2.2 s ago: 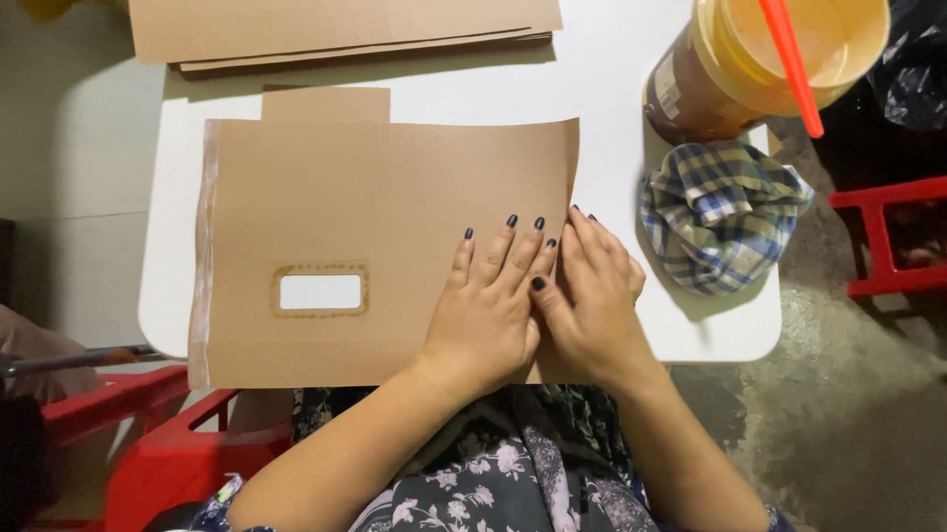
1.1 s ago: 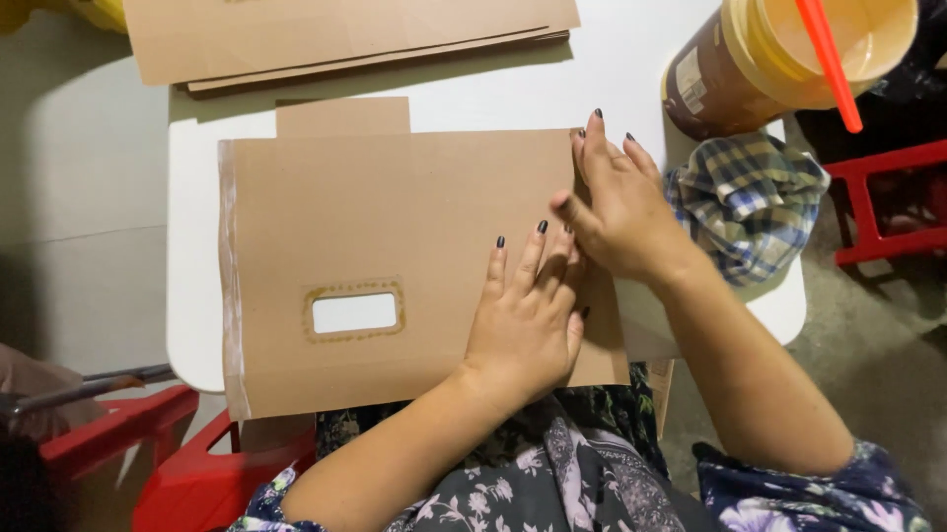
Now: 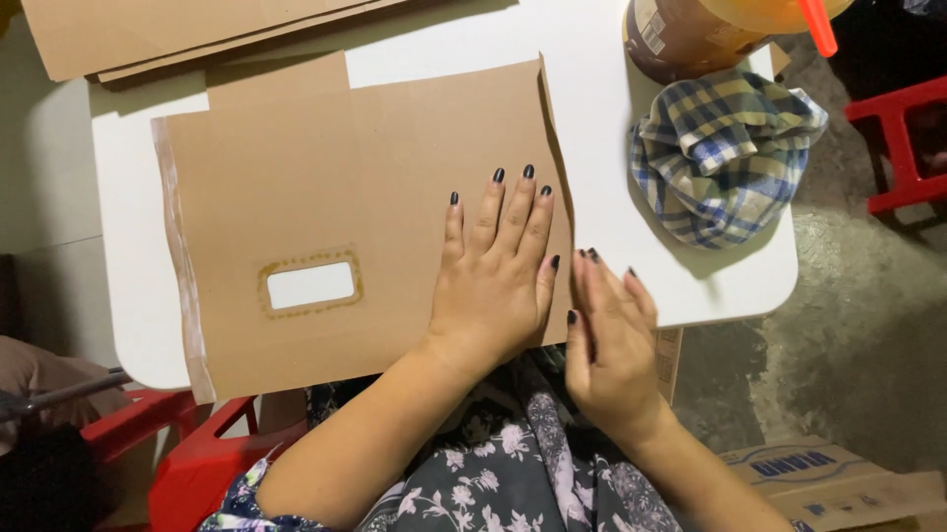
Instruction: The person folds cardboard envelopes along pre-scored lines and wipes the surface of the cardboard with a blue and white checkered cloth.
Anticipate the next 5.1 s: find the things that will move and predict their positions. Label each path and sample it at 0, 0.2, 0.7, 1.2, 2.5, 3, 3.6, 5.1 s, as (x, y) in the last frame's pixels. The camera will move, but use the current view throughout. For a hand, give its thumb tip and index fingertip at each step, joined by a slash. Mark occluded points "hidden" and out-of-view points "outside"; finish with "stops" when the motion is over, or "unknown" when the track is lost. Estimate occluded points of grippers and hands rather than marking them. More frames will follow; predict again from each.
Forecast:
left hand: (554, 263)/(548, 193) (552, 266)/(555, 196) (564, 280)/(580, 212) (542, 277)/(558, 221) (543, 281)/(552, 233) (551, 290)/(550, 219) (548, 272)/(555, 213) (573, 306)/(559, 234)
right hand: (578, 313)/(591, 266) (565, 323)/(581, 267) (510, 392)/(566, 298) (566, 359)/(578, 224) (497, 153)/(537, 53) (532, 287)/(557, 165) (535, 396)/(571, 275) (555, 164)/(562, 171)

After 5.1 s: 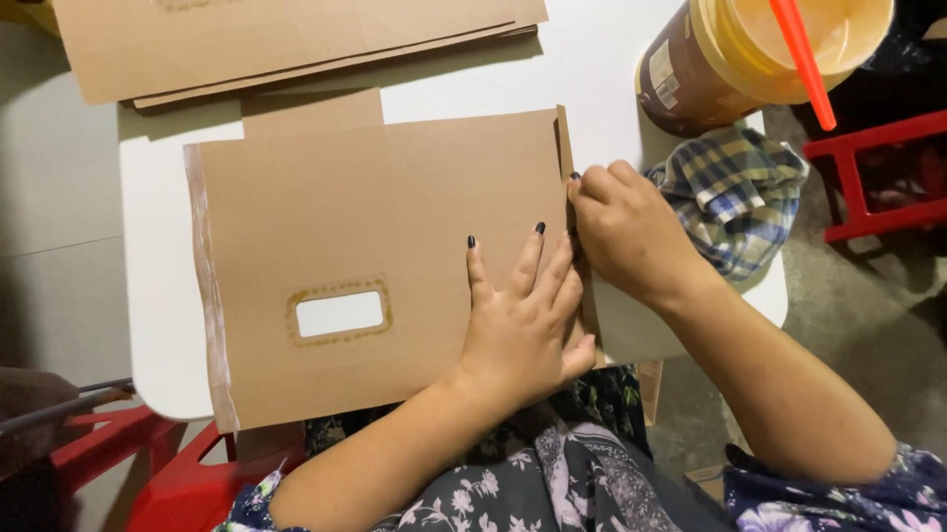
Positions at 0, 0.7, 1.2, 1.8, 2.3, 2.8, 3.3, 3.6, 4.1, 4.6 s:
brown cardboard envelope with window: (391, 260) (395, 260) (391, 261) (390, 261) (391, 258) (395, 273) (438, 268) (387, 276) (349, 255) (372, 231)
left hand: (593, 339)/(580, 270) (594, 341)/(580, 264) (595, 348)/(579, 264) (596, 348)/(576, 257) (595, 349)/(574, 261) (419, 336)/(406, 266) (431, 344)/(431, 283) (442, 357)/(460, 294) (431, 344)/(439, 287) (377, 294)/(378, 261)
right hand: (579, 206)/(585, 212) (574, 116)/(586, 136) (608, 366)/(596, 344) (584, 262)/(589, 256) (558, 132)/(576, 150) (622, 235)/(618, 249) (582, 270)/(530, 249) (419, 361)/(441, 225) (388, 279)/(415, 185) (372, 186)/(410, 106)

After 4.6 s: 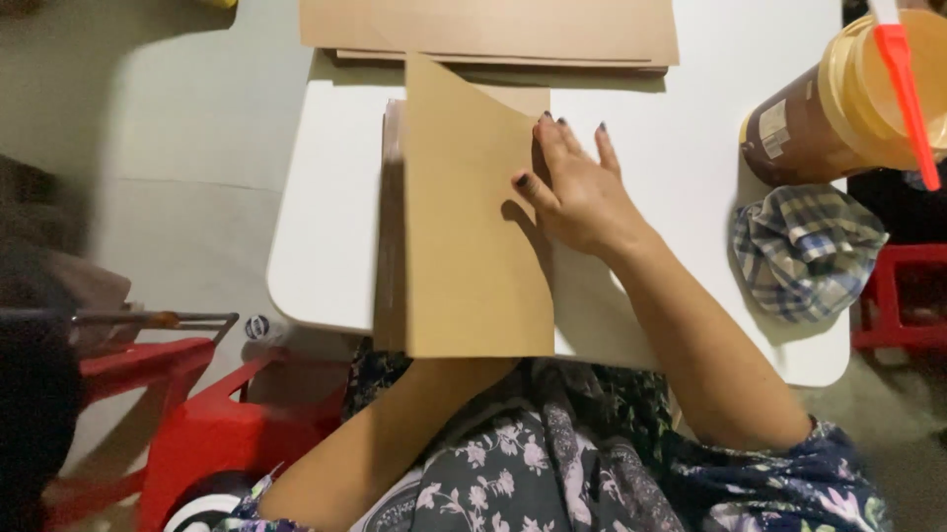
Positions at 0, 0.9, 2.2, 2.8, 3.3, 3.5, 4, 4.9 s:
brown cardboard envelope with window: (471, 222) (468, 232) (479, 230) (470, 227) (471, 235) (469, 234) (470, 240) (545, 286)
left hand: (449, 283)/(456, 254) (520, 330)/(519, 303) (540, 370)/(537, 367) (510, 371)/(499, 366) (508, 368)/(501, 367) (505, 370)/(498, 362) (471, 437)/(469, 402) (411, 367)/(391, 290)
right hand: (506, 175)/(540, 122) (544, 335)/(538, 252) (542, 376)/(545, 356) (550, 355)/(535, 326) (549, 241)/(539, 222) (553, 192)/(544, 176) (487, 107)/(484, 91) (757, 245)/(763, 237)

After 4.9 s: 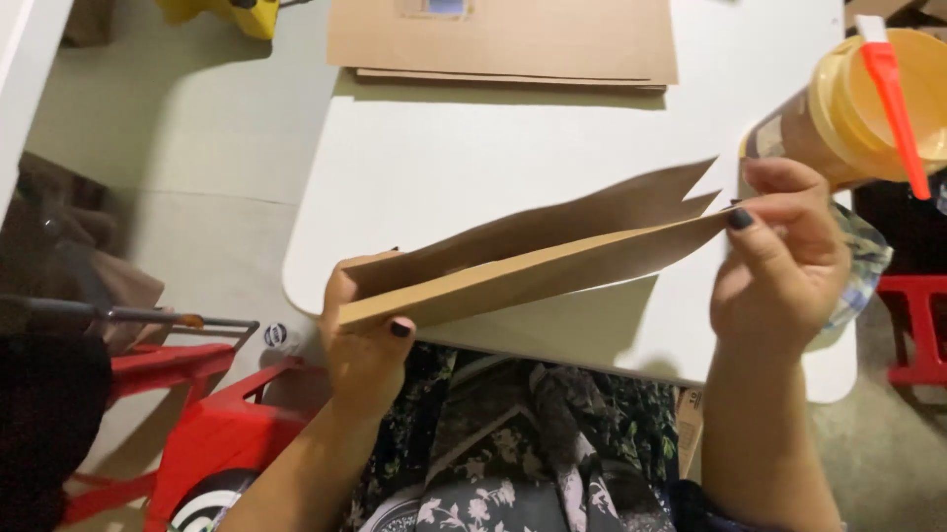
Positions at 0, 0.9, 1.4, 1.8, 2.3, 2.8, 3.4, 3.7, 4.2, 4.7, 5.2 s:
brown cardboard envelope with window: (533, 259) (554, 269) (555, 272) (555, 269) (558, 273) (557, 279) (580, 283) (574, 285) (577, 280) (560, 275) (560, 271)
left hand: (399, 326)/(388, 262) (399, 289)/(407, 269) (404, 282)/(412, 274) (404, 276)/(407, 273) (410, 277)/(412, 279) (410, 278)/(405, 284) (400, 297)/(381, 288) (405, 293)/(364, 278) (403, 278)/(398, 289) (425, 339)/(413, 352) (456, 337)/(515, 330)
right hand: (742, 223)/(750, 216) (754, 248)/(779, 239) (754, 252)/(772, 239) (754, 262)/(758, 248) (771, 267)/(754, 265) (778, 273)/(758, 277) (773, 285)/(773, 296) (782, 287)/(774, 297) (762, 320)/(766, 311) (665, 364)/(663, 363) (641, 379)/(633, 352)

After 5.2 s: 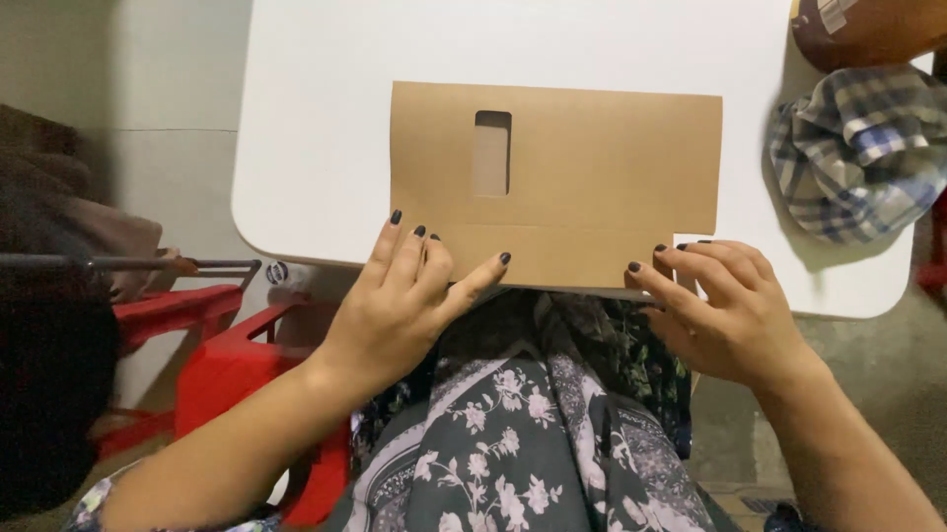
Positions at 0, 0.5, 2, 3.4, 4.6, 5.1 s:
brown cardboard envelope with window: (553, 185) (557, 183) (554, 180) (545, 165) (546, 168) (555, 169)
left hand: (433, 271)/(501, 259) (489, 290)/(512, 263) (511, 294)/(544, 258) (439, 316)/(442, 231) (472, 309)/(455, 234) (540, 293)/(564, 247)
right hand: (649, 303)/(640, 274) (627, 311)/(637, 276) (561, 338)/(579, 272) (470, 351)/(485, 245) (594, 318)/(601, 255) (645, 311)/(655, 271)

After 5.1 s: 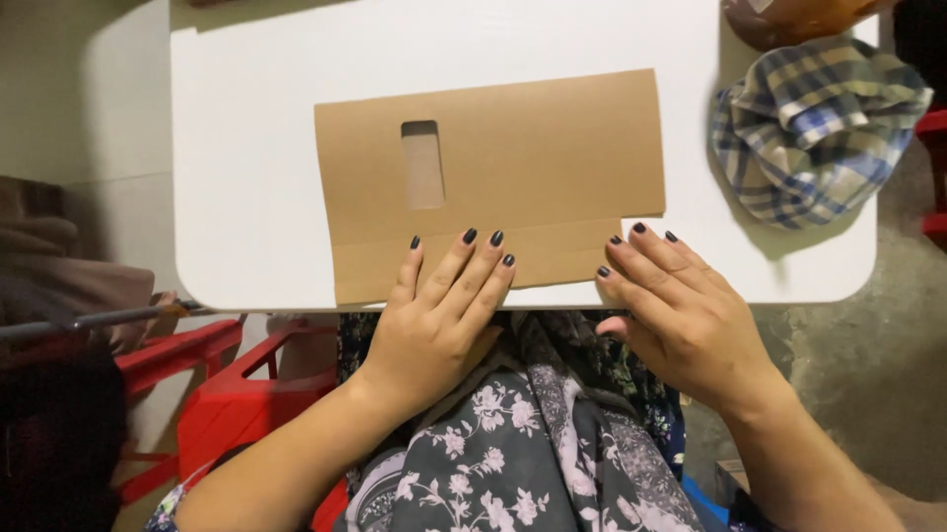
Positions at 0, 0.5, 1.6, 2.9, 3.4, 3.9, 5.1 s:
brown cardboard envelope with window: (491, 188) (486, 185) (482, 187) (483, 186) (479, 185) (484, 191) (450, 207)
blue and white checkered cloth: (814, 132) (814, 132) (814, 132) (814, 132) (814, 132) (814, 132) (750, 239)
left hand: (494, 313)/(510, 265) (509, 312)/(510, 261) (511, 313)/(504, 263) (464, 350)/(464, 375) (500, 342)/(501, 280) (434, 333)/(426, 290) (329, 313)/(347, 304)
right hand: (599, 321)/(604, 280) (760, 252)/(745, 277) (620, 279)/(605, 284) (532, 287)/(527, 246) (535, 289)/(529, 247) (688, 192)/(710, 152) (669, 266)/(646, 257)

